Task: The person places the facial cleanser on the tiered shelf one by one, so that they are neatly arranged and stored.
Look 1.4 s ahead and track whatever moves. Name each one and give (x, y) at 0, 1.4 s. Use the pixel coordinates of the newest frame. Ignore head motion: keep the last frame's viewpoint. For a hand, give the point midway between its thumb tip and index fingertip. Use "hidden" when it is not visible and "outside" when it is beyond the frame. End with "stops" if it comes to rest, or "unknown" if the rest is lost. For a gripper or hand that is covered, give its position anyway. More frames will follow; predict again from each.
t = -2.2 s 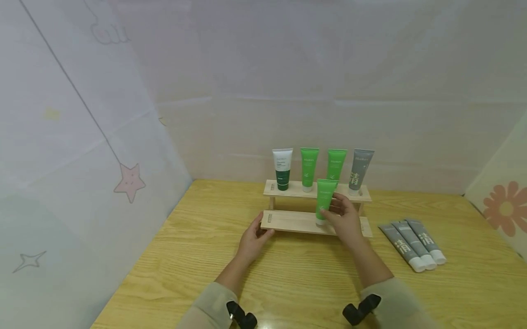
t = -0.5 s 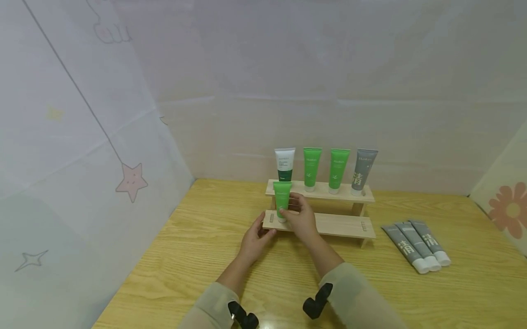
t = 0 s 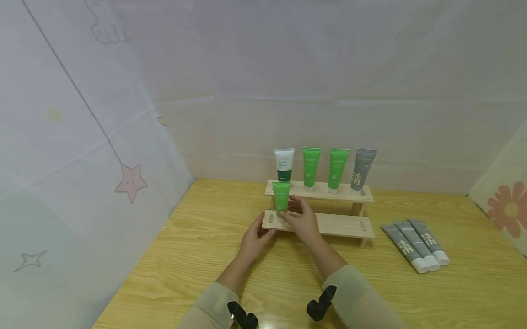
right hand: (274, 204) (328, 208)

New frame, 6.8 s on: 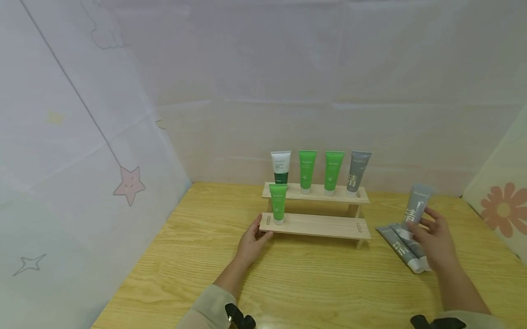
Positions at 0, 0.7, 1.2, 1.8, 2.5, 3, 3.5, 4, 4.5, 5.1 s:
gray facial cleanser tube: (416, 210) (387, 205) (370, 202) (349, 201) (325, 201) (313, 201) (304, 202) stops
right hand: (405, 214) (378, 206) (362, 204) (341, 203) (317, 204) (304, 205) (296, 205) (294, 207) (294, 208) (311, 212)

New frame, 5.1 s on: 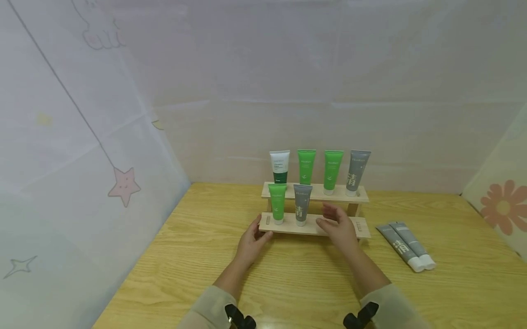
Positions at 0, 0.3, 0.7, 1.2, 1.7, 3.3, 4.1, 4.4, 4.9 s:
gray facial cleanser tube: (413, 245) (413, 245) (413, 245) (413, 245) (413, 245) (418, 240) (421, 239) (422, 235) (427, 227)
right hand: (310, 211) (330, 215) (362, 219) (392, 228) (405, 237) (414, 237) (413, 234) (415, 232) (418, 226)

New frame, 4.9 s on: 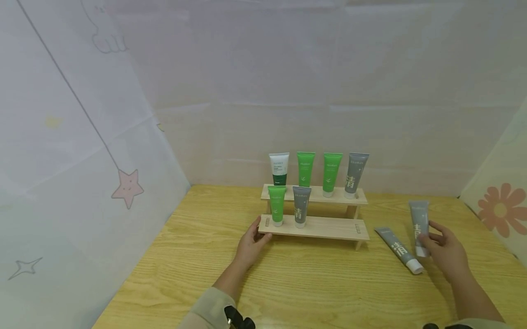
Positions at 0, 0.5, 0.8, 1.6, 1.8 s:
gray facial cleanser tube: (421, 228) (413, 220) (405, 217) (383, 211) (378, 211)
right hand: (416, 228) (404, 220) (398, 216) (376, 211) (370, 211)

